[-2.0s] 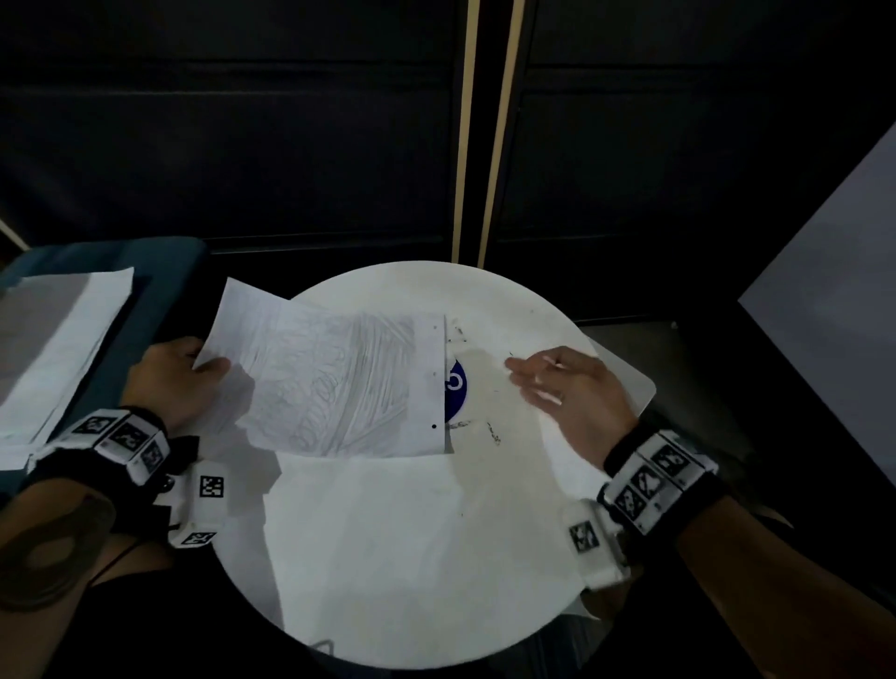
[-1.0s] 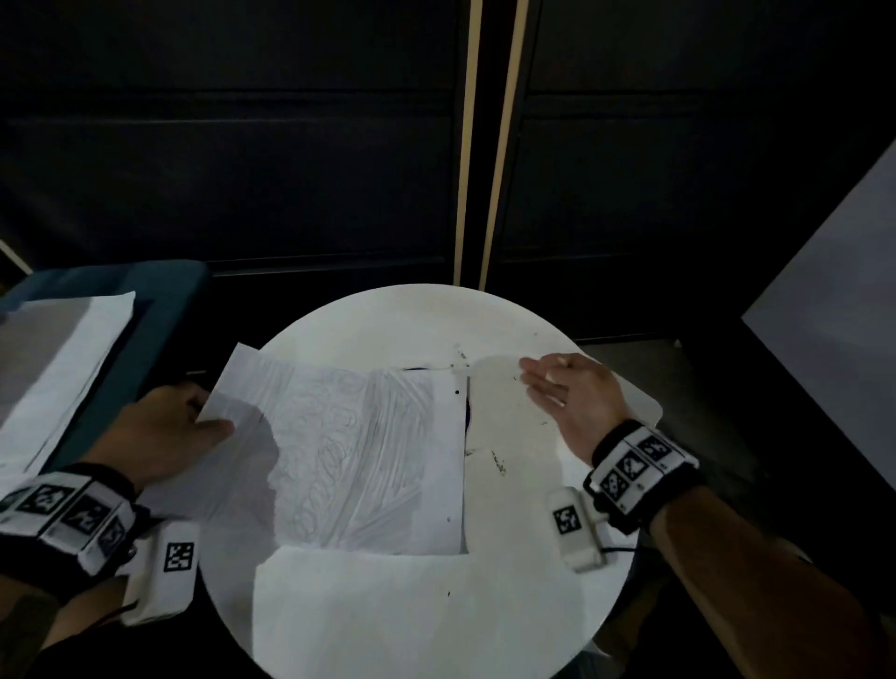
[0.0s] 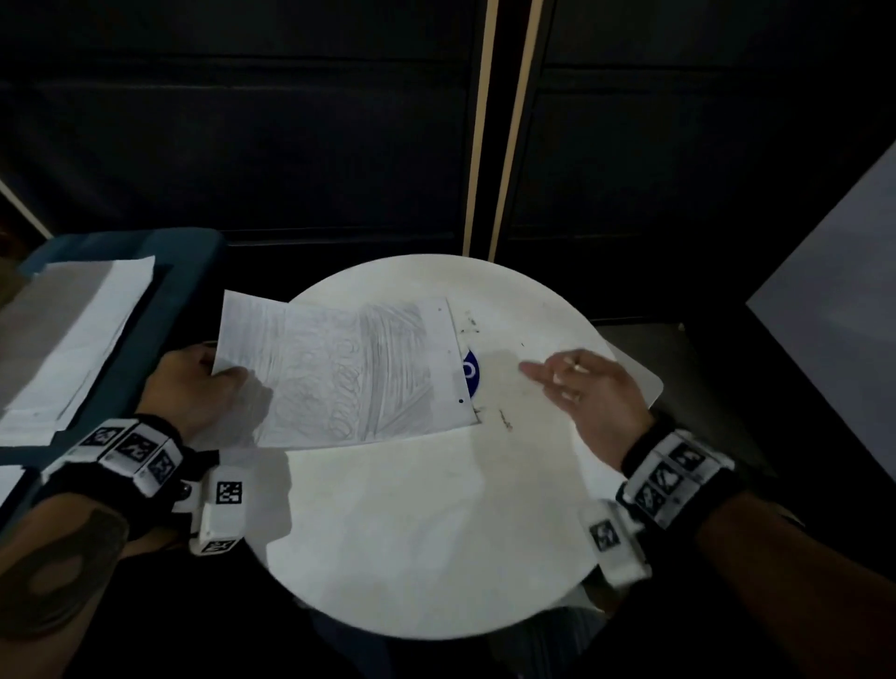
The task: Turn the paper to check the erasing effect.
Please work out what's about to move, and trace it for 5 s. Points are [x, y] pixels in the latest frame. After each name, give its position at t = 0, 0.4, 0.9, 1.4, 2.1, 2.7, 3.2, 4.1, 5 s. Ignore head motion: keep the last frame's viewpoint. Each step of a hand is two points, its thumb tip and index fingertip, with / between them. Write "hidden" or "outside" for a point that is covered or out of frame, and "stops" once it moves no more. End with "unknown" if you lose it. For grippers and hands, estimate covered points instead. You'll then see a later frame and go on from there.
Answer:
white sheet with pencil drawing: [336, 375] [341, 384] [358, 406] [376, 405] [373, 448] stops
small white eraser: [577, 367] [570, 365] [562, 344] [496, 420] [515, 421] [508, 403] stops
left hand: [237, 375]/[236, 372] [240, 376]/[234, 372] [263, 380]/[248, 364] [421, 459]/[436, 409] [481, 469]/[479, 380] [479, 473]/[506, 387] stops
right hand: [551, 381]/[557, 373] [547, 379]/[549, 372] [559, 344]/[558, 340] [490, 427]/[482, 427] [525, 428]/[515, 429] [507, 410]/[517, 419] [509, 413]/[525, 423] [508, 407]/[523, 417] [508, 415]/[522, 420]

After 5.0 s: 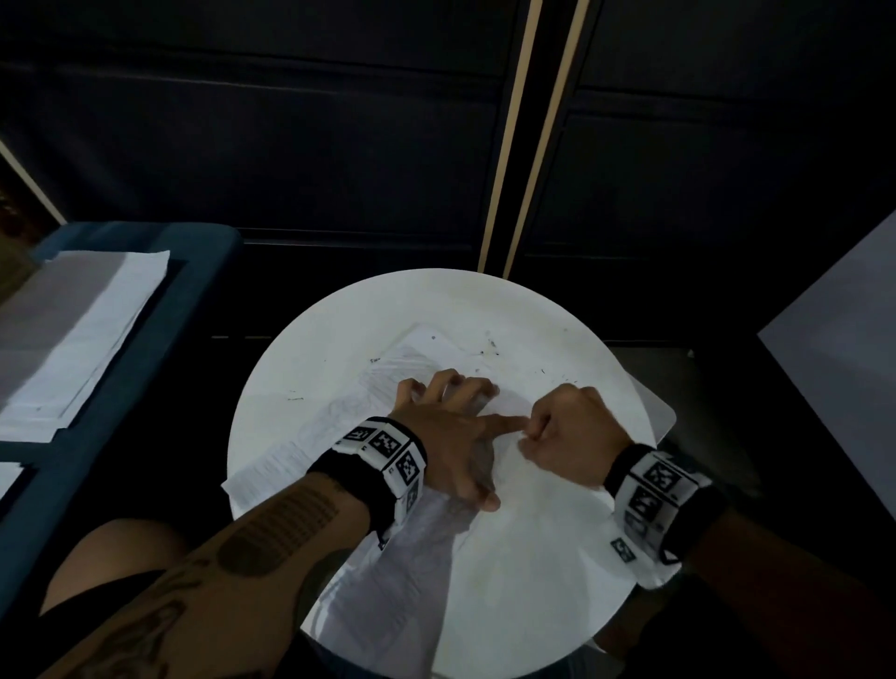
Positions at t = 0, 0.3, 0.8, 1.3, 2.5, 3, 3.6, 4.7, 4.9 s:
small white eraser: [524, 437] [525, 432] [519, 436] [500, 464] [520, 431] [509, 445] [529, 430] [508, 455] [524, 423]
right hand: [527, 446]/[542, 453] [527, 439]/[540, 452] [523, 442]/[538, 458] [506, 474]/[526, 486] [523, 438]/[540, 450] [507, 457]/[524, 469] [529, 431]/[537, 440] [513, 464]/[529, 473] [524, 431]/[542, 442]

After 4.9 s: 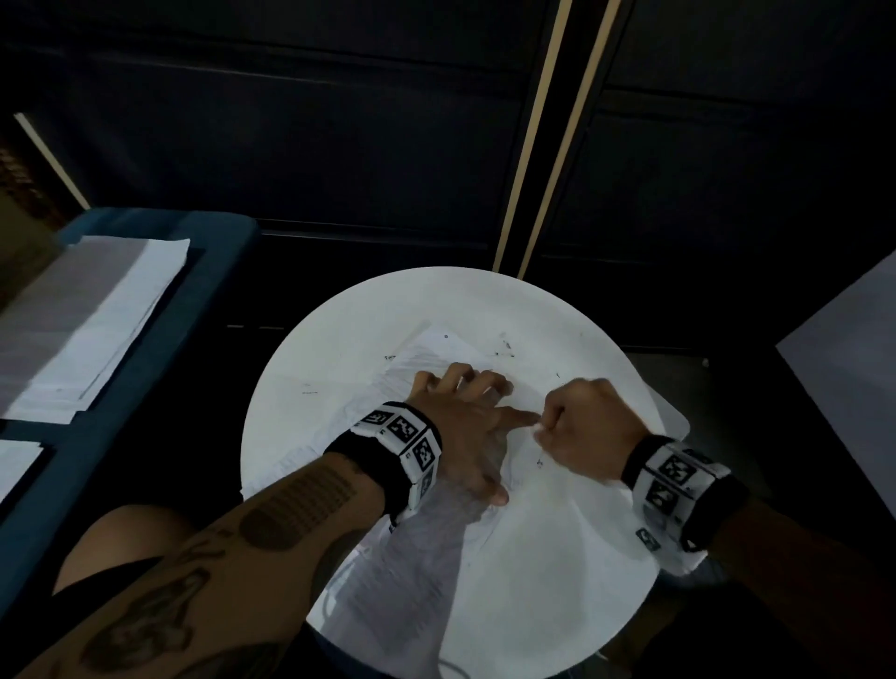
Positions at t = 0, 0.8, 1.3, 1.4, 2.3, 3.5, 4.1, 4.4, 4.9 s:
white sheet with pencil drawing: [396, 473] [408, 457] [409, 454] [408, 454] [405, 457] [405, 454] [407, 453] [418, 442] [419, 439]
small white eraser: [538, 427] [535, 435] [536, 430] [512, 464] [526, 449] [531, 421] [529, 428] [528, 414] [505, 454]
left hand: [507, 498]/[536, 409] [518, 471]/[539, 400] [509, 495]/[538, 402] [508, 493]/[535, 402] [507, 503]/[535, 401] [506, 503]/[535, 399] [511, 496]/[539, 396] [504, 484]/[529, 396] [500, 496]/[525, 394]
right hand: [538, 435]/[556, 447] [533, 446]/[542, 448] [538, 437]/[554, 450] [517, 471]/[533, 485] [531, 454]/[548, 468] [532, 423]/[550, 437] [527, 434]/[547, 441] [533, 420]/[547, 427] [513, 459]/[521, 467]

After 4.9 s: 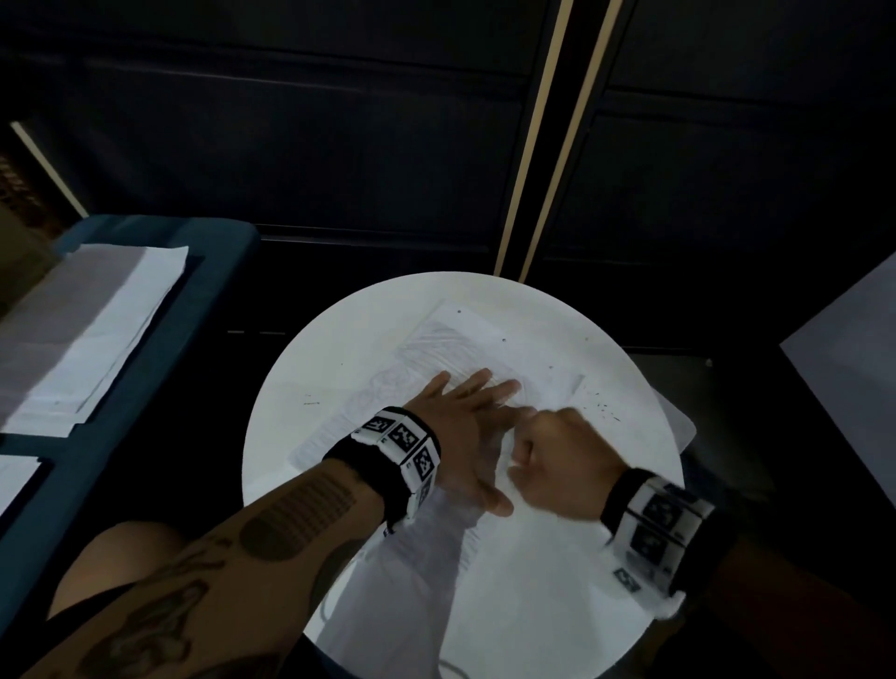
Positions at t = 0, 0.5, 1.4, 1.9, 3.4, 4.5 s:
small white eraser: [512, 465] [535, 438] [532, 454] [529, 437] [537, 421] [541, 405]
left hand: [508, 507]/[531, 402] [509, 509]/[535, 402] [508, 508]/[533, 402] [510, 508]/[536, 401] [512, 506]/[536, 400] [517, 491]/[528, 395]
right hand: [521, 470]/[530, 478] [538, 446]/[553, 453] [533, 464]/[547, 465] [531, 442]/[545, 447] [538, 428]/[550, 430] [540, 415]/[556, 416]

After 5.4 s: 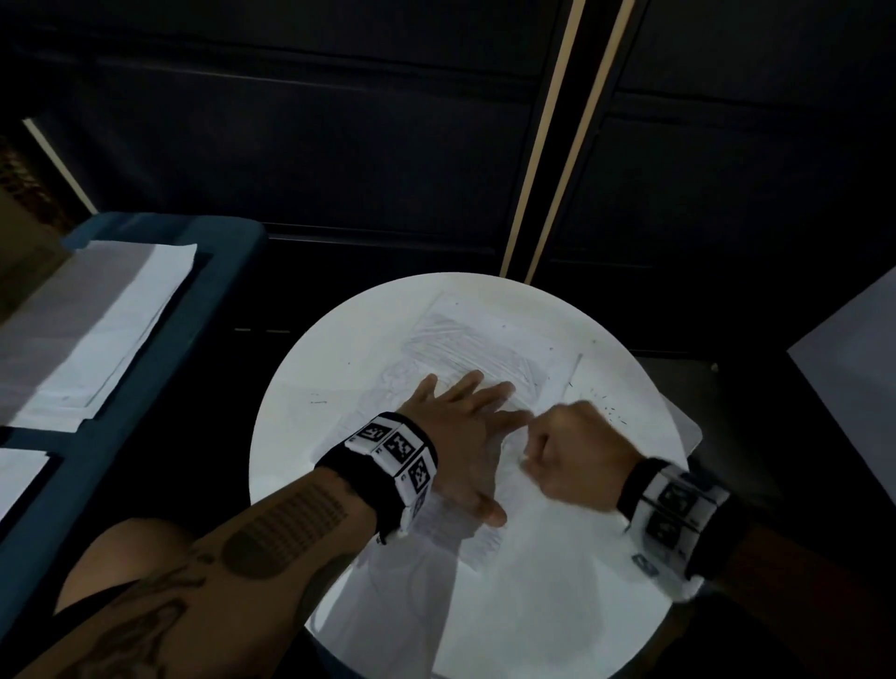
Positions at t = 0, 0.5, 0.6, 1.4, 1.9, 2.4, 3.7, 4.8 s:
white sheet with pencil drawing: [435, 448] [435, 445] [434, 445] [436, 447] [435, 445] [435, 447] [441, 420] [440, 418]
small white eraser: [525, 456] [519, 460] [514, 471] [532, 425] [512, 463] [529, 426] [515, 462] [505, 452]
right hand: [528, 466]/[545, 475] [523, 464]/[541, 471] [518, 479]/[538, 487] [531, 429]/[548, 432] [521, 468]/[540, 477] [527, 432]/[542, 433] [519, 470]/[538, 478] [506, 457]/[521, 464]

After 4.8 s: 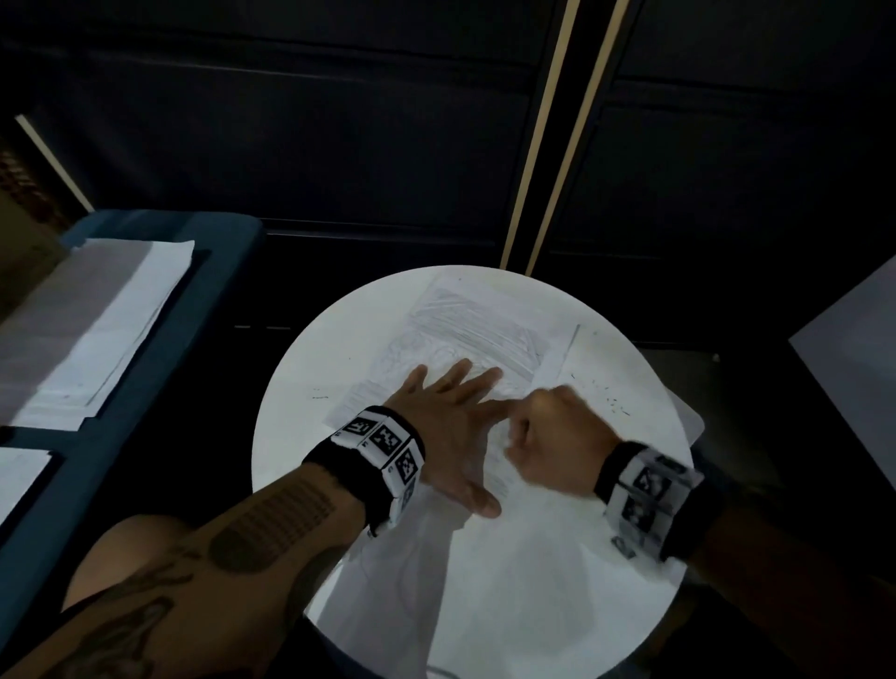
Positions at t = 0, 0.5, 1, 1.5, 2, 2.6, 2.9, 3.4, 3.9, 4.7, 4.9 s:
white sheet with pencil drawing: [442, 412] [443, 409] [443, 411] [443, 409] [449, 395] [457, 383] stops
small white eraser: [508, 444] [524, 416] [496, 472] [521, 419] [524, 406] [512, 439] [516, 433] [504, 464] [513, 428] hidden hidden
left hand: [495, 513]/[520, 394] [497, 510]/[522, 393] [495, 511]/[520, 394] [497, 511]/[521, 394] [502, 493]/[522, 379] [504, 494]/[529, 400] [505, 494]/[529, 400] [504, 496]/[529, 401] [480, 471]/[522, 410] [483, 474]/[523, 412] [486, 476]/[522, 413]
right hand: [509, 449]/[524, 456] [522, 421]/[540, 426] [505, 473]/[518, 484] [524, 422]/[539, 428] [522, 415]/[538, 418] [512, 445]/[531, 454] [519, 440]/[535, 448] [506, 470]/[523, 476] [515, 432]/[528, 439] [510, 433]/[525, 442] [494, 472]/[507, 483]

